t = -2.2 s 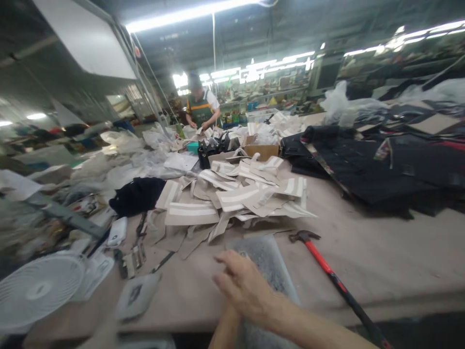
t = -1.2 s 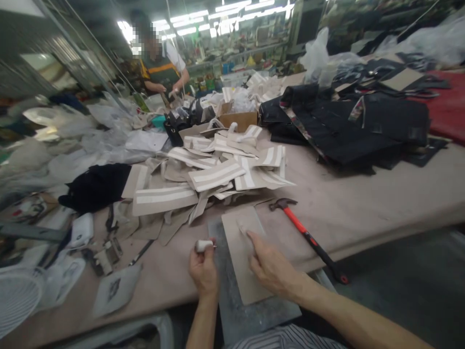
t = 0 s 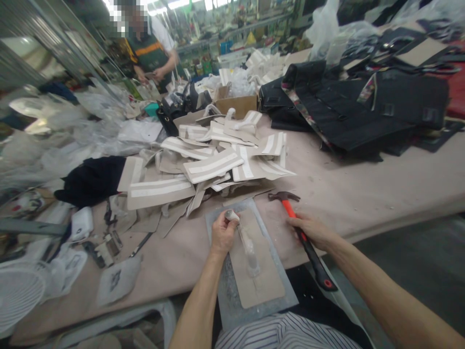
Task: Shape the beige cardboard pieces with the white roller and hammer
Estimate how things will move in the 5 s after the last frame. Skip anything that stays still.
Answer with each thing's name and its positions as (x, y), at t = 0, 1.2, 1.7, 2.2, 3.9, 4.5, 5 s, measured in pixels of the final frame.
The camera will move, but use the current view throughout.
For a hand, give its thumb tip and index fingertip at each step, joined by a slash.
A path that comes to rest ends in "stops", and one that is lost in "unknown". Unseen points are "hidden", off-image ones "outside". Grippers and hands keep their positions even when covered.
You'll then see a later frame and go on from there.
red and black claw hammer: (302, 236) (292, 223) (304, 230) (304, 230) (304, 222) (292, 231) (285, 232)
small white roller tool: (232, 216) (237, 221) (234, 220) (220, 216) (239, 220) (238, 220) (214, 223)
left hand: (238, 219)/(236, 213) (241, 225)/(243, 219) (240, 220)/(238, 216) (228, 216)/(225, 213) (241, 224)/(243, 219) (242, 224)/(242, 218) (220, 222)/(219, 220)
right hand: (288, 219)/(291, 223) (281, 221)/(286, 225) (253, 262)/(243, 259) (240, 245)/(244, 236) (292, 210)/(290, 215) (274, 223)/(275, 214) (255, 226)/(250, 221)

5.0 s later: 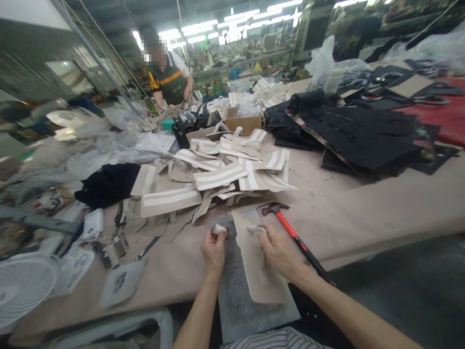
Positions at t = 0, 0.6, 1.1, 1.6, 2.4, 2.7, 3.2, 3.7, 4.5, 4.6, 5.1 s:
red and black claw hammer: (298, 241) (298, 241) (298, 241) (298, 241) (298, 241) (298, 241) (298, 241) (299, 241) (300, 164) (283, 202) (295, 233)
small white roller tool: (219, 230) (226, 232) (224, 230) (200, 236) (227, 225) (227, 225) (229, 227) (233, 229) stops
beige cardboard piece with white stripes: (220, 175) (220, 175) (217, 172) (249, 260) (248, 264) (248, 264) (249, 267) stops
left hand: (225, 229)/(223, 227) (231, 232)/(230, 229) (230, 232)/(230, 229) (207, 233)/(205, 232) (232, 226)/(231, 224) (233, 226)/(232, 224) (233, 228)/(234, 226) (236, 232)/(237, 227) stops
right hand: (258, 233)/(253, 229) (234, 198)/(230, 194) (224, 175)/(223, 177) (257, 244)/(256, 238) (241, 266)/(236, 248) (241, 263)/(238, 246) (239, 265)/(236, 246) (292, 232)/(294, 234) (279, 194)/(281, 203) (271, 210)/(275, 218) (284, 228)/(287, 226)

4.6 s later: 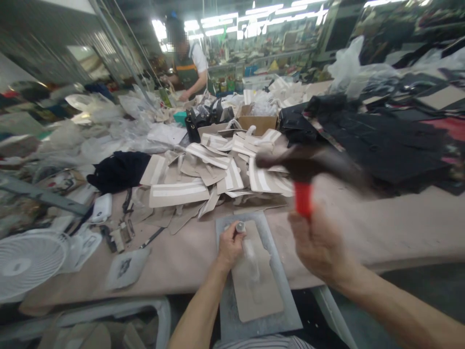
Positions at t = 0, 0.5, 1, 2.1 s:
red and black claw hammer: (305, 208) (304, 240) (312, 247) (312, 247)
small white roller tool: (240, 229) (240, 228) (217, 222) (233, 218)
left hand: (243, 233)/(245, 227) (244, 234)/(245, 228) (224, 221)/(221, 220) (241, 221)/(236, 214)
right hand: (290, 215)/(292, 224) (293, 234)/(296, 232) (251, 259)/(244, 246) (247, 242)/(251, 256)

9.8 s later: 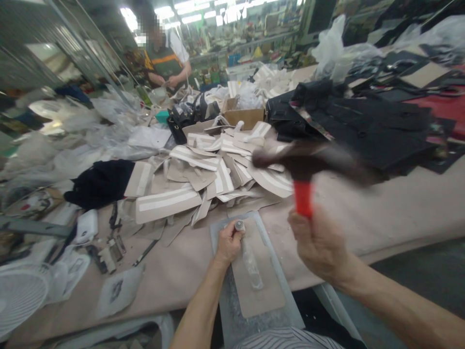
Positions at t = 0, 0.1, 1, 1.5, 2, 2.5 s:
red and black claw hammer: (305, 213) (290, 239) (304, 246) stops
small white roller tool: (239, 227) (240, 227) (209, 215) (232, 228) (236, 231) (239, 232)
beige cardboard piece with white stripes: (255, 269) (255, 269) (247, 260) (258, 278) stops
left hand: (241, 231)/(244, 227) (242, 231)/(245, 228) (219, 217)/(215, 214) (239, 229)/(236, 226) (241, 233)/(239, 229) (243, 236)/(245, 232)
right hand: (293, 215)/(290, 224) (277, 235)/(282, 242) (257, 248)/(250, 245) (242, 256)/(243, 242) (242, 256)/(244, 253) (292, 239)/(295, 234)

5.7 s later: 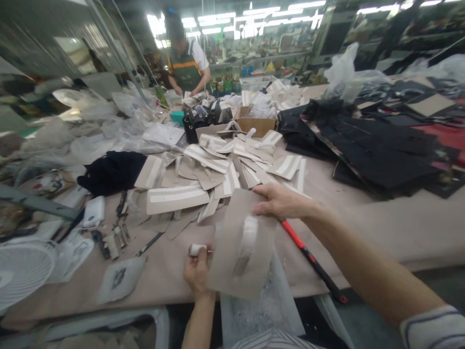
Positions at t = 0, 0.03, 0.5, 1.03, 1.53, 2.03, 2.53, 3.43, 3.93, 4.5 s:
red and black claw hammer: (305, 251) (305, 251) (305, 251) (305, 251) (305, 251) (303, 252) (300, 255) (288, 243) (310, 249) (310, 249)
small white roller tool: hidden hidden (237, 264) (234, 225) (234, 228) (238, 231) (237, 230) (240, 228) (238, 231) (208, 217)
beige cardboard piece with white stripes: (243, 244) (242, 251) (252, 254) (251, 271) (254, 271) (254, 271) (254, 271) (254, 271) (254, 271) (250, 276)
right hand: (252, 213)/(251, 210) (251, 217)/(249, 212) (241, 242)/(242, 228) (240, 258)/(242, 253) (282, 242)/(283, 234) unknown

